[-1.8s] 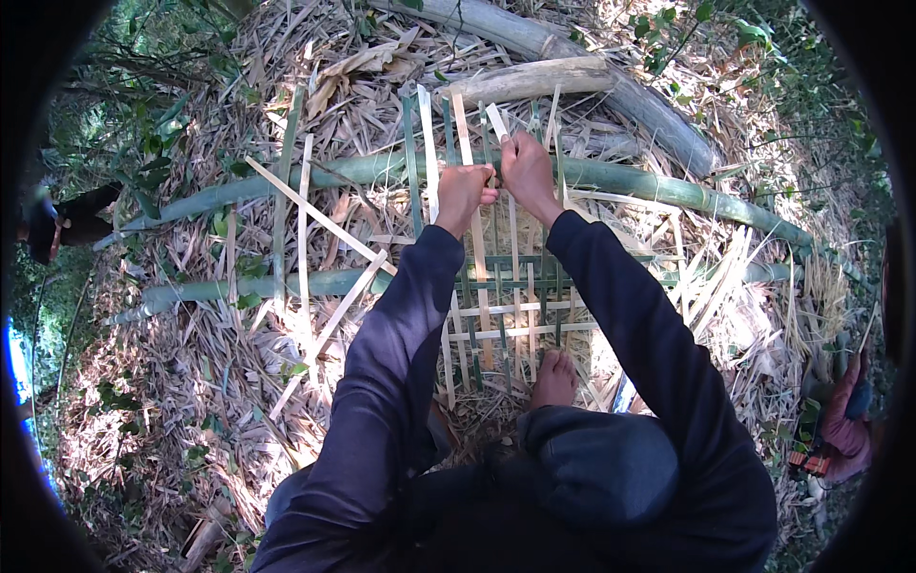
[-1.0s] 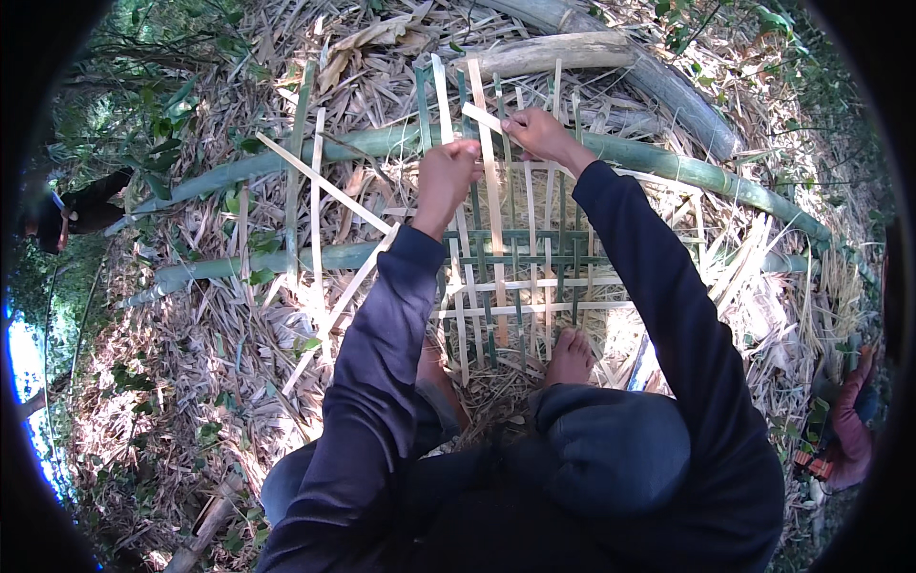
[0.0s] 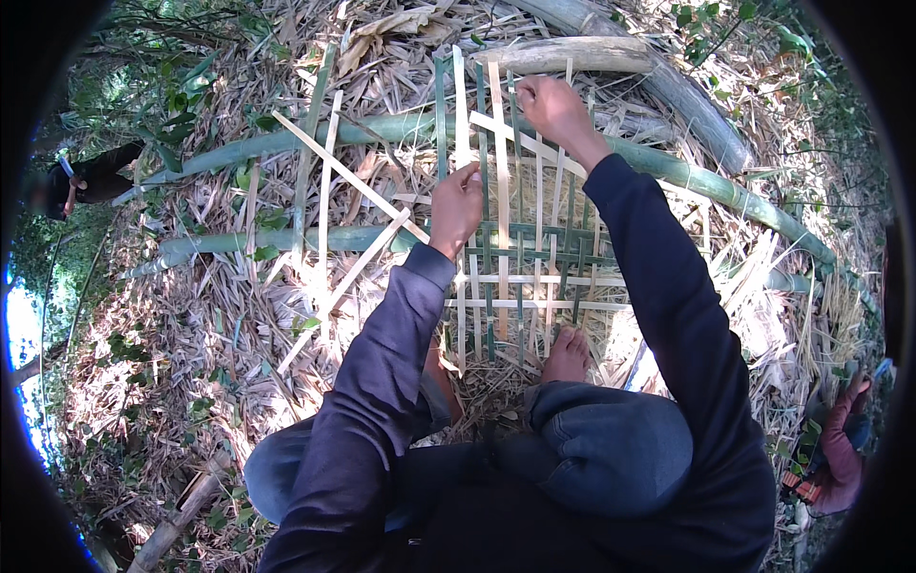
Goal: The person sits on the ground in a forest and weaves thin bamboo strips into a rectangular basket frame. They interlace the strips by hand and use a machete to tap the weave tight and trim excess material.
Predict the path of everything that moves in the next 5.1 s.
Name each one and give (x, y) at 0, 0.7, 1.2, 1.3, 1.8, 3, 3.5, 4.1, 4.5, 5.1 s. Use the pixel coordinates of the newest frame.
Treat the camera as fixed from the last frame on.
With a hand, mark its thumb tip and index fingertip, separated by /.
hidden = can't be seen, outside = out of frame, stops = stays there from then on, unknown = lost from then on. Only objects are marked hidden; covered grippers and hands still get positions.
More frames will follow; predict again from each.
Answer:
long pale bamboo weaving strip: (575, 168) (585, 160) (581, 163) (587, 164) (596, 167) (595, 171) (594, 167) (589, 174) (606, 167) (606, 171)
left hand: (481, 178)/(475, 165) (480, 170)/(482, 167) (466, 174)/(462, 163) (485, 183)/(479, 172) (491, 130)/(482, 111) (470, 56)/(478, 59) (483, 70)/(489, 62) (452, 136)/(452, 127) (461, 185)/(474, 160) (470, 198)/(477, 163)
right hand: (517, 98)/(523, 103) (494, 127)/(495, 121) (501, 123)/(492, 123) (502, 123)/(496, 123) (494, 119)/(501, 122) (500, 118)/(510, 125) (504, 132)/(499, 133) (627, 178)/(628, 174) (515, 129)/(510, 122) (498, 136)/(485, 118)

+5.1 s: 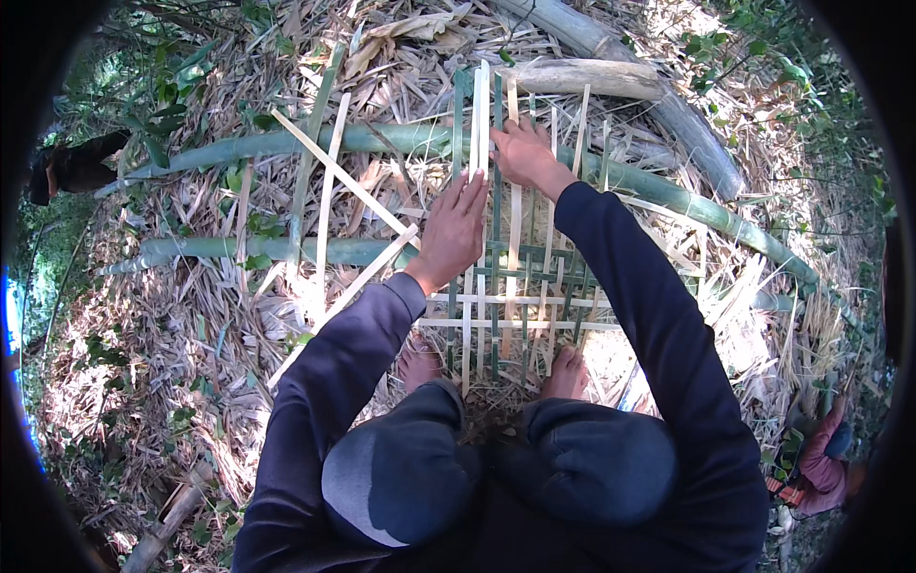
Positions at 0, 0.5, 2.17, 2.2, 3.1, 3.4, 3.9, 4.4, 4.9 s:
long pale bamboo weaving strip: (608, 196) (609, 195) (588, 197) (587, 198) (580, 187) (569, 190) (557, 184) (578, 184) (592, 188)
left hand: (478, 219)/(487, 184) (467, 217)/(482, 184) (472, 153)/(468, 145) (471, 153)/(466, 146) (445, 177)/(443, 180) (433, 182)/(434, 182) (421, 182)/(426, 180) (440, 171)/(445, 157) (460, 117)/(466, 109)
right hand: (505, 156)/(492, 136) (502, 150)/(496, 134) (640, 222)/(639, 224) (639, 220)/(639, 223) (632, 190)/(633, 193) (620, 188)/(623, 192) (619, 189)/(622, 191) (641, 196)/(644, 201) (650, 189)/(652, 184)

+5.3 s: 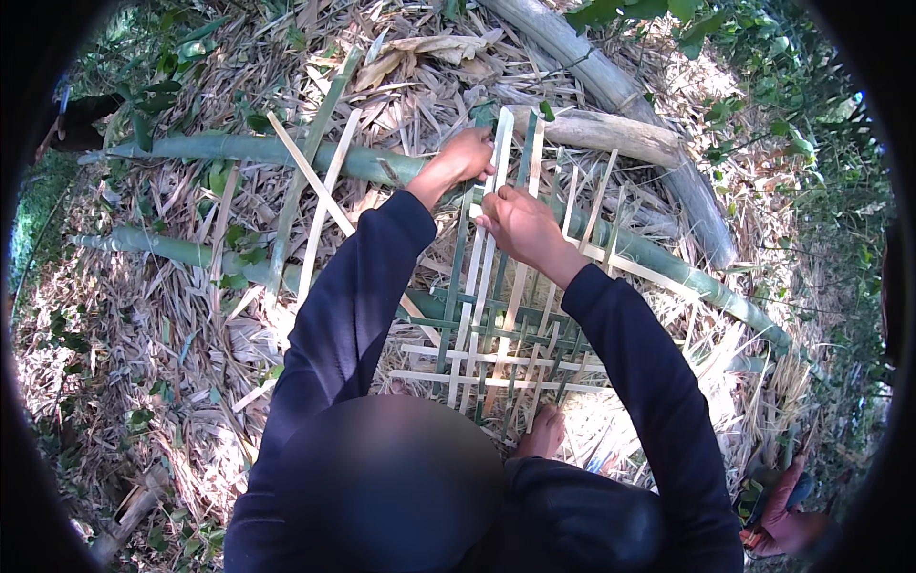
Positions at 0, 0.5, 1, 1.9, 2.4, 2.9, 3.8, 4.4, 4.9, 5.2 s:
left hand: (492, 144)/(489, 131) (508, 133)/(506, 138) (470, 122)/(475, 125) (471, 193)/(475, 183) (463, 206)/(469, 201) (463, 206)/(462, 198) (462, 206)/(471, 202) (459, 222)/(466, 214) (473, 259)/(465, 257) (470, 261)/(462, 261)
right hand: (480, 222)/(492, 212) (483, 220)/(491, 214) (484, 221)/(489, 212) (548, 213)/(541, 208) (532, 227)/(536, 218) (488, 195)/(493, 197) (494, 202)/(495, 194) (642, 264)/(642, 260) (630, 266)/(634, 262) (627, 265)/(631, 265)

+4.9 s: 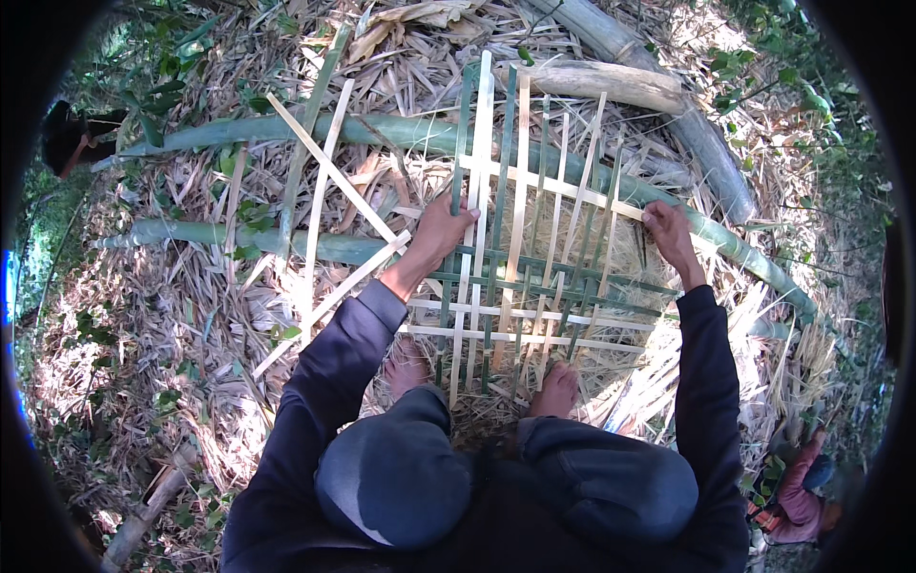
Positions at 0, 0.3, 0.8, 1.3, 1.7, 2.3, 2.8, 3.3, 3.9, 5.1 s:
long pale bamboo weaving strip: (587, 196) (591, 196) (594, 199) (570, 199) (560, 196) (546, 184) (572, 181) (580, 187) (566, 187) (595, 189)
left hand: (477, 211)/(470, 210) (475, 213)/(468, 214) (465, 217)/(458, 217) (463, 214)/(458, 211) (441, 148)/(444, 150) (434, 158)/(433, 150) (468, 138)/(470, 135) (460, 144)/(459, 141) (442, 167)/(442, 164) (479, 194)/(487, 192)
right hand: (643, 217)/(647, 213) (639, 216)/(644, 216) (633, 210)/(637, 212) (601, 212)/(607, 214) (630, 229)/(635, 231) (635, 212)/(641, 216) (665, 223)/(668, 231) (650, 218)/(655, 223) (646, 211)/(649, 217) (667, 221)/(669, 227)

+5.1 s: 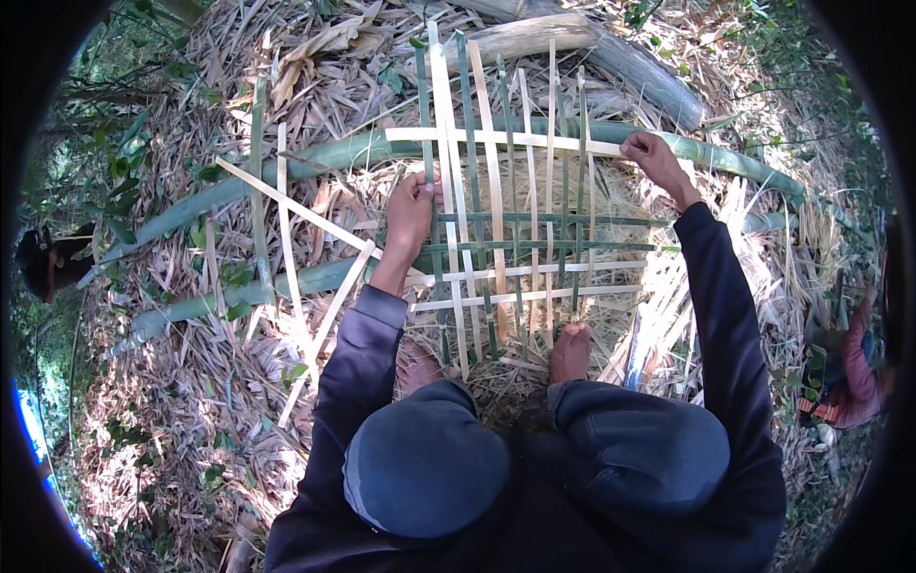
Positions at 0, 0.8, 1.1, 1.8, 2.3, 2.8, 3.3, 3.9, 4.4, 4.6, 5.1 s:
long pale bamboo weaving strip: (527, 139) (576, 145) (576, 145) (535, 144) (533, 141) (544, 143) (558, 145) (547, 140) (539, 143) (542, 145) (528, 147)
machete: (637, 361) (635, 362) (630, 355) (636, 359) (636, 364) (642, 366) (664, 355) (757, 358) (748, 282) (835, 171) (614, 140)
left hand: (429, 185)/(436, 181) (483, 567)/(656, 522) (497, 266)/(553, 226) (410, 137)/(407, 133) (404, 133)/(405, 134) (413, 136)/(412, 134) (418, 134)/(410, 128) (405, 130)/(394, 127) (394, 137)/(388, 135) (392, 142)/(386, 139) (387, 150)/(392, 142)
right hand: (618, 148)/(624, 153) (629, 384)/(635, 385) (545, 332)/(555, 322) (564, 327)/(563, 323) (568, 322)/(570, 319) (569, 323)/(570, 320) (580, 325)/(587, 320) (725, 390)/(730, 372) (762, 290)/(777, 226) (824, 209)/(843, 185) (648, 203)/(664, 188)

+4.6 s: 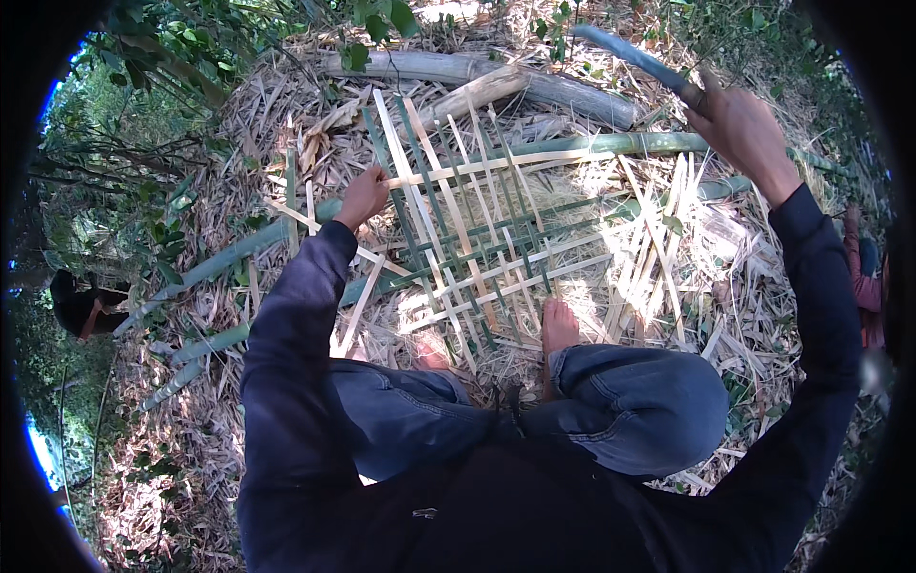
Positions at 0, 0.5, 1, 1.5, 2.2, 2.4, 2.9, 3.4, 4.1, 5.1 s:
long pale bamboo weaving strip: (490, 165) (481, 169) (473, 178) (470, 186) (466, 188) (466, 188) (466, 188) (467, 186) (463, 190) (458, 193)
machete: (651, 66) (517, 136) (504, 157) (506, 173) (510, 163) (498, 184) (465, 175) (472, 181) (471, 170) (464, 161)
left hand: (388, 183)/(383, 183) (386, 191)/(388, 186) (386, 202)/(389, 200) (385, 210)/(389, 209) (410, 240)/(402, 221) (435, 257)/(424, 233) (435, 257)/(432, 226) (412, 233)/(407, 212) (387, 231)/(390, 215) (391, 239)/(390, 222)
right hand: (687, 106)/(701, 80) (566, 176)/(576, 162) (560, 164)/(559, 149) (556, 166)/(554, 153) (557, 193)/(566, 172) (543, 216)/(555, 196) (515, 191)/(517, 167) (519, 195)/(527, 172) (516, 181)/(523, 160) (516, 184)/(525, 162)

